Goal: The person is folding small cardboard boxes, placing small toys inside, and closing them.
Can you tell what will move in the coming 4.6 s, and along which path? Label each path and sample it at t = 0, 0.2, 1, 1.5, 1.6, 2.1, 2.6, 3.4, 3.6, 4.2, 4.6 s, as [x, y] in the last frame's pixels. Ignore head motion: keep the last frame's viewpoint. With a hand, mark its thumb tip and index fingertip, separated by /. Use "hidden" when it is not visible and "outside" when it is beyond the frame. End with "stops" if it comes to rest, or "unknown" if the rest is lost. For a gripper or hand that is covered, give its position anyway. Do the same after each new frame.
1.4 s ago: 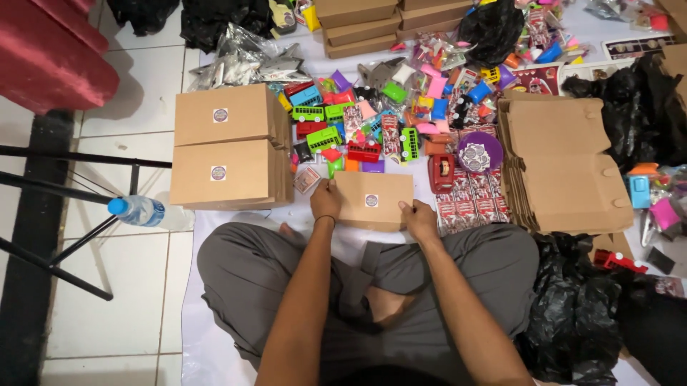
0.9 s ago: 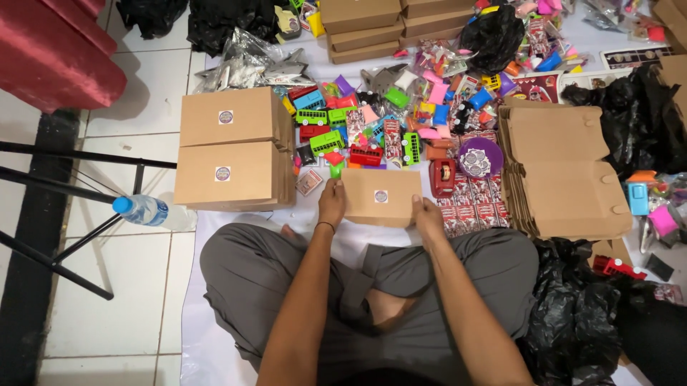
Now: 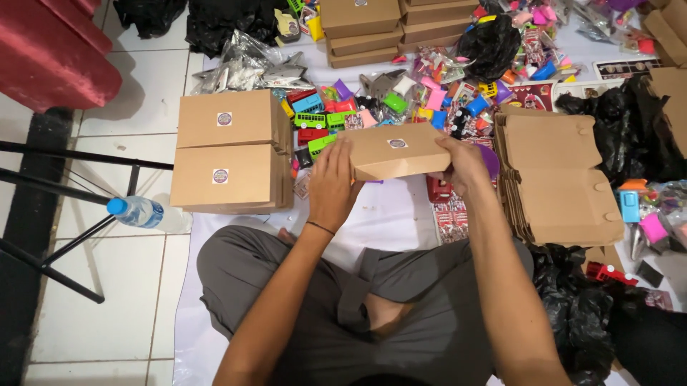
brown cardboard box with round sticker: [396, 151] [398, 151] [389, 177] [388, 178] [388, 180] [386, 189] stops
left hand: [368, 174]/[349, 139] [372, 163]/[385, 150] [359, 185]/[371, 157] [359, 184]/[364, 153] [361, 187]/[364, 157] [371, 198]/[383, 179] stops
right hand: [440, 135]/[440, 131] [441, 139]/[438, 133] [432, 160]/[426, 178] [413, 196]/[428, 170] [412, 194]/[427, 152] [408, 197]/[402, 174] [406, 197]/[399, 179] [452, 193]/[451, 191] [447, 191]/[448, 191] [449, 190]/[453, 190] [448, 197]/[451, 197]

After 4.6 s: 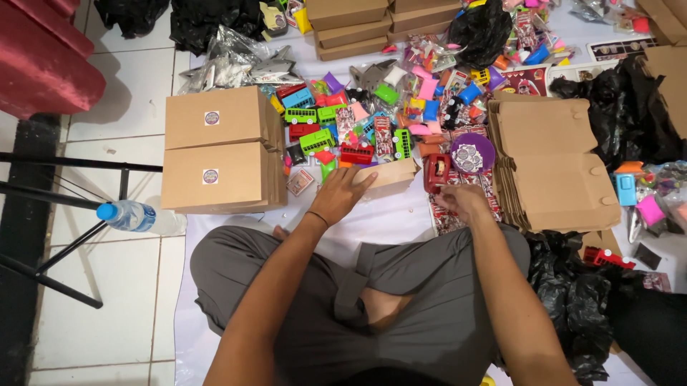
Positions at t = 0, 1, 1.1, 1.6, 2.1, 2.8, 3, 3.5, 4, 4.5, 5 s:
brown cardboard box with round sticker: [378, 179] [378, 178] [378, 177] [380, 180] [377, 180] [377, 180] [377, 180] [378, 179] [381, 176] [386, 175] [384, 160]
left hand: [365, 190]/[376, 176] [366, 190]/[376, 178] [366, 191]/[375, 178] [368, 193]/[371, 184] [368, 194]/[362, 186] [367, 193]/[361, 188] [366, 194]/[362, 189] [367, 193]/[361, 187] [367, 191]/[363, 186] [372, 186]/[366, 184] [373, 181]/[369, 183]
right hand: [444, 187]/[447, 187] [438, 196]/[442, 192] [440, 197]/[441, 192] [389, 185]/[398, 174] [380, 183]/[389, 175] [376, 182]/[387, 177] [377, 182]/[387, 179] [378, 184]/[386, 184] [380, 185]/[392, 187] [446, 166]/[433, 189] [433, 162]/[427, 162]

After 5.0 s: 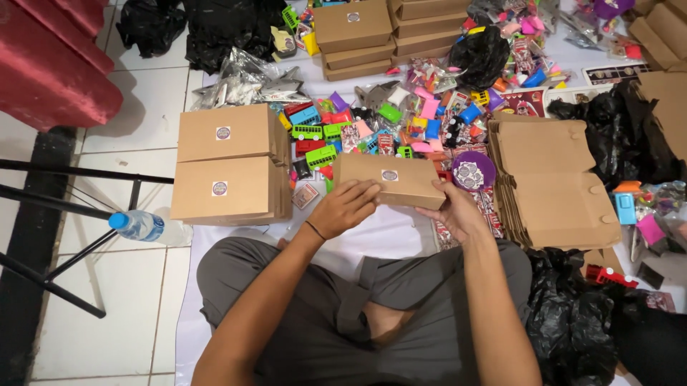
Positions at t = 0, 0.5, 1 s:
brown cardboard box with round sticker: [389, 179] [387, 145] [340, 154]
left hand: [379, 199]/[374, 201] [331, 174]/[314, 160] [335, 178]/[328, 176]
right hand: [436, 181]/[431, 181] [433, 168]/[432, 157] [389, 172]/[397, 153]

